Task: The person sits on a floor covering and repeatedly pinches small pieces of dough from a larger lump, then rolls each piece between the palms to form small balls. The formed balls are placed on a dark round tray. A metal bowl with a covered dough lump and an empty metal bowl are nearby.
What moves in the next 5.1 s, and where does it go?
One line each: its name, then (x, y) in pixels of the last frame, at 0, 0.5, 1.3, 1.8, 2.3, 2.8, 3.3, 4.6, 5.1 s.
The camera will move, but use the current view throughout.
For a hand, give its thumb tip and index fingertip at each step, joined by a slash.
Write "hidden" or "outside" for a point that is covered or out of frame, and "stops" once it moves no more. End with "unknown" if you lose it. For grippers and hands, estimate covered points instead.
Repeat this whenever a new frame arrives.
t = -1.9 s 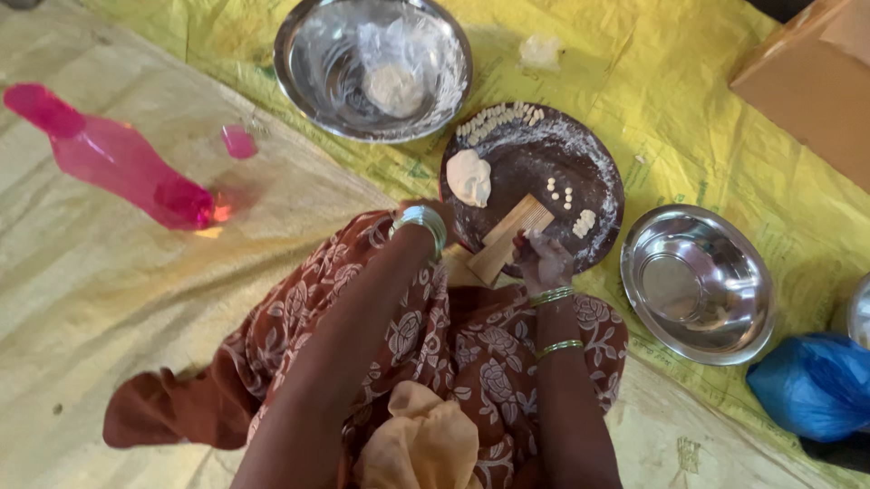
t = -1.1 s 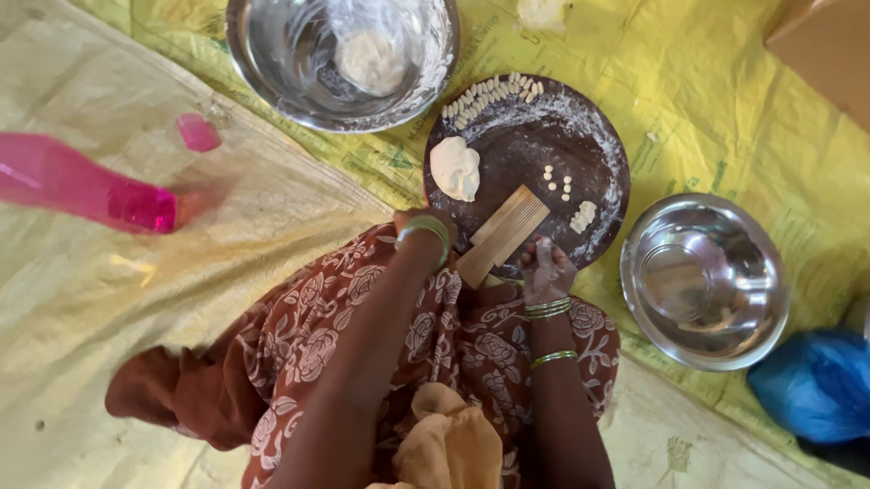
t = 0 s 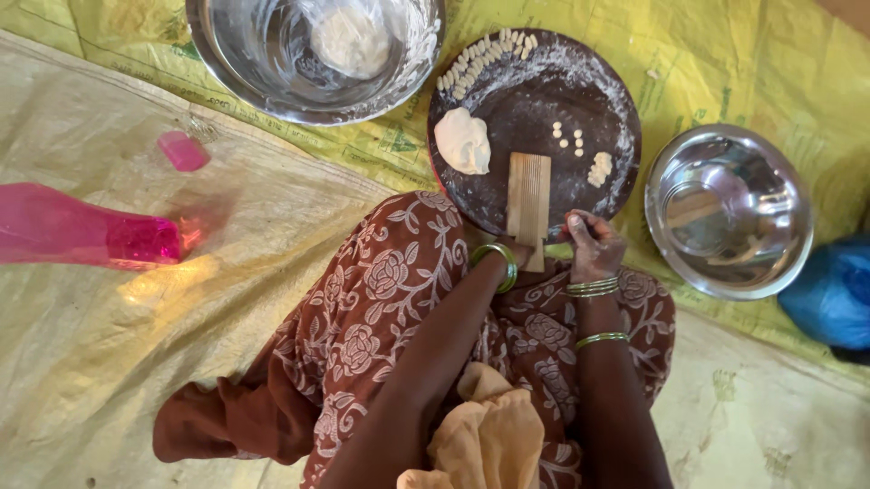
wooden comb: (527, 211) (523, 225) (528, 238) (531, 231) (540, 218) (538, 218) (532, 211) (528, 218) (532, 220)
small dough ball: (574, 220) (591, 213) (570, 210) (573, 161) (597, 152) stops
small dough ball: hidden hidden hidden hidden hidden hidden (482, 174) (573, 203) (574, 205)
left hand: (536, 245)/(516, 244) (518, 256)/(500, 256) (523, 277)/(519, 282) (528, 275)/(510, 275) (527, 275)/(522, 284) (527, 272)/(521, 284) (517, 275)/(523, 265) (516, 258)/(489, 256) (520, 261)/(497, 261)
right hand: (574, 216)/(577, 209) (594, 207)/(583, 206) (574, 210)/(570, 203) (567, 164)/(567, 152) (482, 175)/(489, 164) (491, 183)/(485, 173) (484, 181)/(484, 179) (584, 198)/(575, 202) (575, 204)/(577, 198)

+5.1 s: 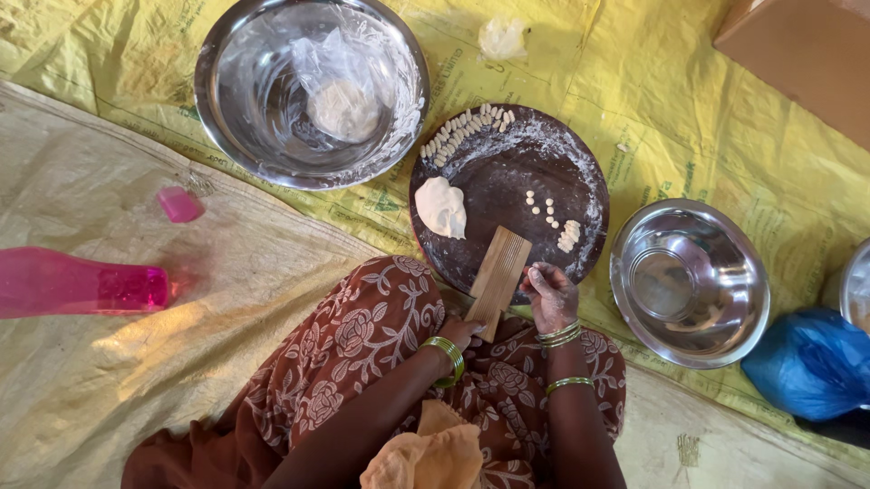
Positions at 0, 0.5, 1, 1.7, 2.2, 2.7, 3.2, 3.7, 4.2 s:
small dough ball: (533, 272) (527, 272) (504, 309) hidden hidden hidden hidden hidden (530, 367)
left hand: (484, 322)/(465, 320) (484, 320)/(482, 323) (454, 281)/(468, 291) (421, 264)/(489, 254) (418, 261)/(486, 249) (421, 261)/(488, 246) (424, 262)/(491, 249) (428, 263)/(495, 258) (459, 288)/(512, 278)
right hand: (534, 271)/(536, 265) (533, 275)/(531, 266) (507, 315)/(505, 311) (477, 349)/(457, 318) (479, 342)/(460, 309) (498, 332)/(470, 295) (493, 351)/(469, 317) (480, 353)/(469, 334) (541, 372)/(527, 373)

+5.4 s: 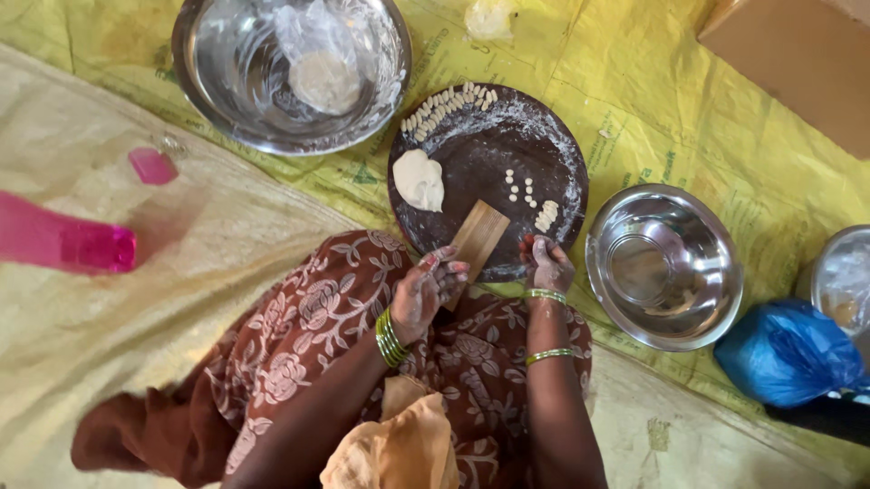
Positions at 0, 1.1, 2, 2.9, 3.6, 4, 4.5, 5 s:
left hand: (429, 260)/(455, 249) (401, 233)/(420, 224) (390, 176)/(410, 183) (401, 178)/(444, 184) (384, 187)/(446, 177) (378, 188)/(441, 179) (386, 192)/(453, 192) (394, 202)/(461, 195)
right hand: (540, 241)/(539, 238) (482, 247)/(485, 250) (437, 208)/(447, 209) (456, 259)/(445, 214) (429, 272)/(411, 230) (428, 276)/(420, 235) (450, 270)/(428, 236) (464, 274)/(435, 234)

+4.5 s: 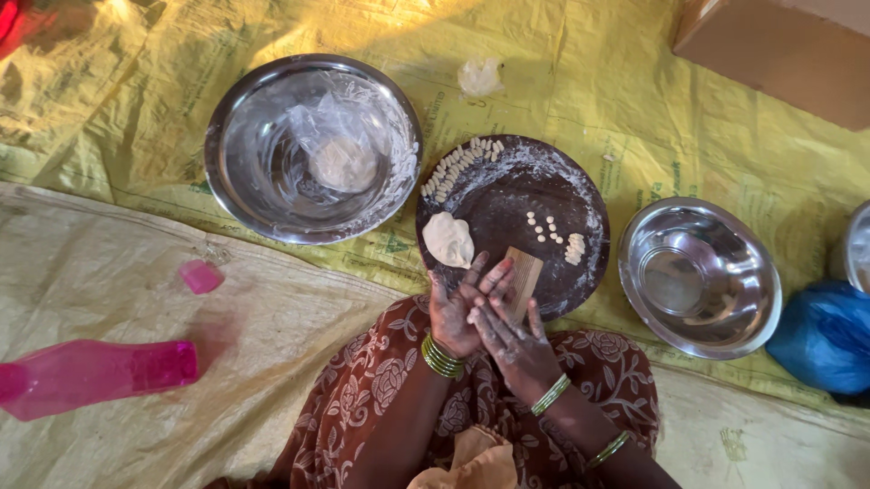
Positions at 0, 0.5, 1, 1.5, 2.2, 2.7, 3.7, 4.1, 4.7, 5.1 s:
left hand: (426, 272)/(488, 257) (437, 281)/(496, 258) (427, 273)/(478, 252) (431, 276)/(482, 267) (427, 273)/(463, 255) (387, 271)/(414, 249) (402, 258)/(432, 241) stops
right hand: (503, 334)/(477, 308) (516, 335)/(480, 302) (488, 343)/(470, 309) (482, 339)/(468, 323) (559, 240)/(563, 234) (561, 253)/(561, 247) (475, 263)/(483, 264) (477, 254)/(471, 264) (484, 263)/(478, 269) (495, 259)/(489, 266)

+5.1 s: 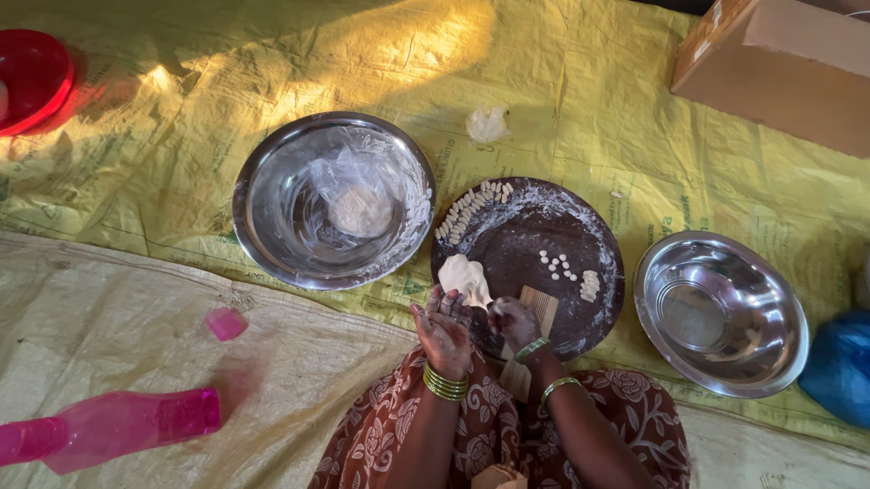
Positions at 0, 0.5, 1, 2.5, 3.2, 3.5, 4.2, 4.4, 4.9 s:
small dough piece: (495, 308) (509, 331) (508, 374) hidden (509, 373) (525, 362) (560, 339) stops
left hand: (411, 305)/(439, 288) (452, 305)/(497, 292) (458, 315)/(519, 291) (463, 318)/(523, 294) (463, 318)/(518, 298) (477, 314)/(512, 305) (555, 337)/(558, 329) (554, 338)/(557, 332) (558, 344)/(559, 336)
right hand: (502, 302)/(497, 309) (519, 376)/(512, 326) (510, 446)/(506, 383) (501, 398)/(516, 342) (512, 395)/(508, 369) (564, 347)/(553, 344) (575, 341)/(555, 336) (568, 344)/(554, 338) (566, 346)/(557, 340)

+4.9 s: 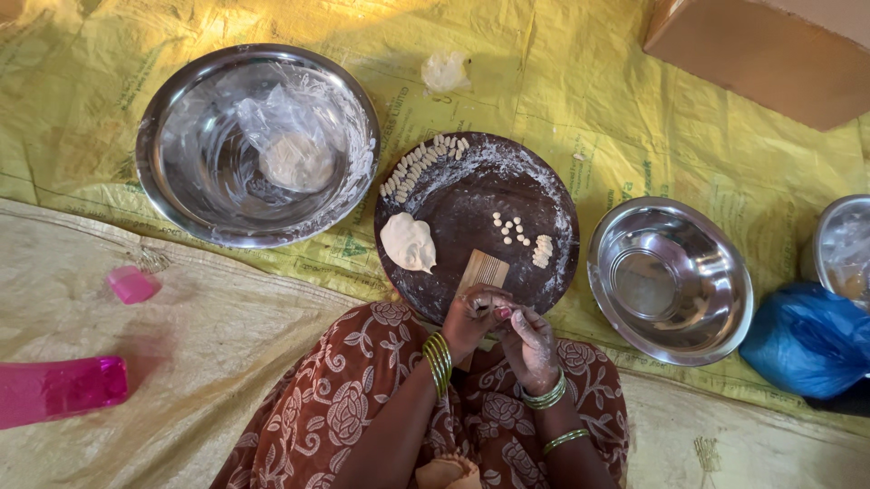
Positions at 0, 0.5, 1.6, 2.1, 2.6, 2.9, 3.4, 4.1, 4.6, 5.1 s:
small dough piece: (508, 311) (504, 308) (496, 305) (504, 304) (511, 304) (516, 303) (527, 305) (507, 306) (512, 307) (498, 304)
left hand: (508, 311)/(510, 302) (494, 293)/(493, 292) (464, 275)/(500, 274) (447, 274)/(501, 282) (439, 274)/(489, 267) (441, 273)/(487, 266) (461, 276)/(490, 272) (503, 300)/(490, 285) (485, 283)/(491, 288) (470, 276)/(489, 281)
right hand: (517, 313)/(508, 307) (511, 311)/(502, 305) (504, 312)/(498, 306) (509, 307)/(509, 300) (498, 315)/(499, 307) (524, 311)/(520, 301) (534, 307)/(524, 304) (512, 311)/(513, 299) (519, 309)/(519, 296) (511, 316)/(502, 301)

